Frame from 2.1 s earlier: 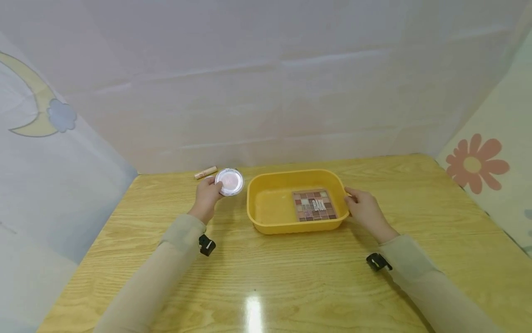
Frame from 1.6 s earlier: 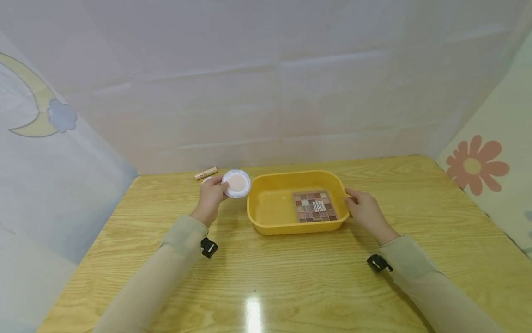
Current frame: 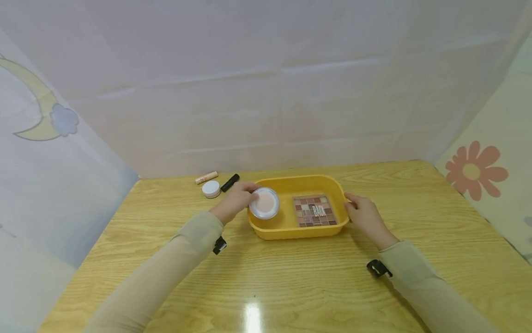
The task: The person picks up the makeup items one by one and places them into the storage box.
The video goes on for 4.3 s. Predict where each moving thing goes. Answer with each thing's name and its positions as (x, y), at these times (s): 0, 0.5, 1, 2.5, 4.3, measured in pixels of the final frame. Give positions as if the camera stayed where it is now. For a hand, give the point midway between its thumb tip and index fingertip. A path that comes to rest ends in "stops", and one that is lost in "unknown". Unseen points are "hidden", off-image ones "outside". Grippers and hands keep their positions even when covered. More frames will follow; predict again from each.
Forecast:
round pink powder compact: (264, 203) (271, 210) (271, 212) (278, 220) hidden
left hand: (265, 192) (274, 198) (276, 200) (289, 211) unknown

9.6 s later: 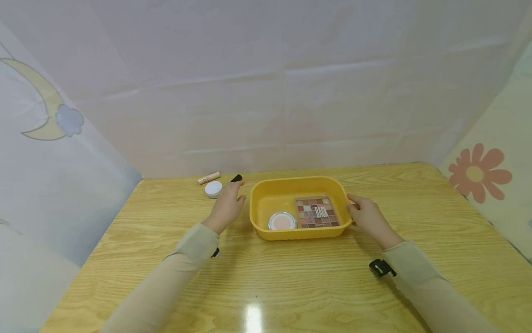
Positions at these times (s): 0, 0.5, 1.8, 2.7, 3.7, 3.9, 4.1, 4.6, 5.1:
left hand: (250, 189) (244, 190) (234, 189) (232, 187) (229, 187) (228, 188) (227, 188) stops

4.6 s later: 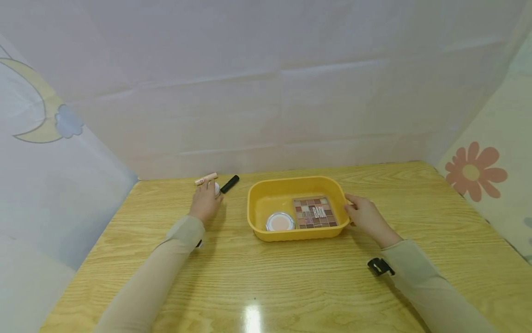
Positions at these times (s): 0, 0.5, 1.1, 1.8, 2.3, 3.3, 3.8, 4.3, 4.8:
left hand: (222, 188) (221, 187) (219, 186) (221, 185) (222, 186) (219, 190) (219, 196) stops

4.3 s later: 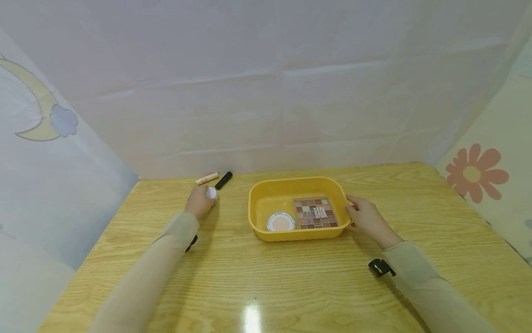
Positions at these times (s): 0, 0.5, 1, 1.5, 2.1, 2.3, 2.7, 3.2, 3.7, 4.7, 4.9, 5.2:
small white round jar: (210, 193) (210, 194) (213, 195) (214, 195) (220, 196) (221, 195) (224, 194) (230, 194) (236, 194) (260, 192) (263, 193) (265, 193)
left hand: (216, 196) (217, 198) (220, 196) (221, 195) (227, 194) (228, 194) (231, 193) (237, 193) (244, 192) (267, 192) (270, 192) (272, 193)

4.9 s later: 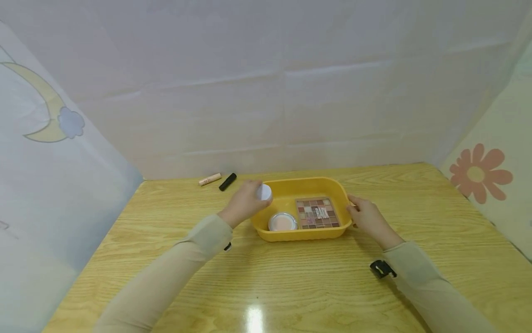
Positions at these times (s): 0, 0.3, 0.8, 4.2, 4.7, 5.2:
small white round jar: (264, 193) (266, 193) (272, 193) hidden (285, 203) (285, 203)

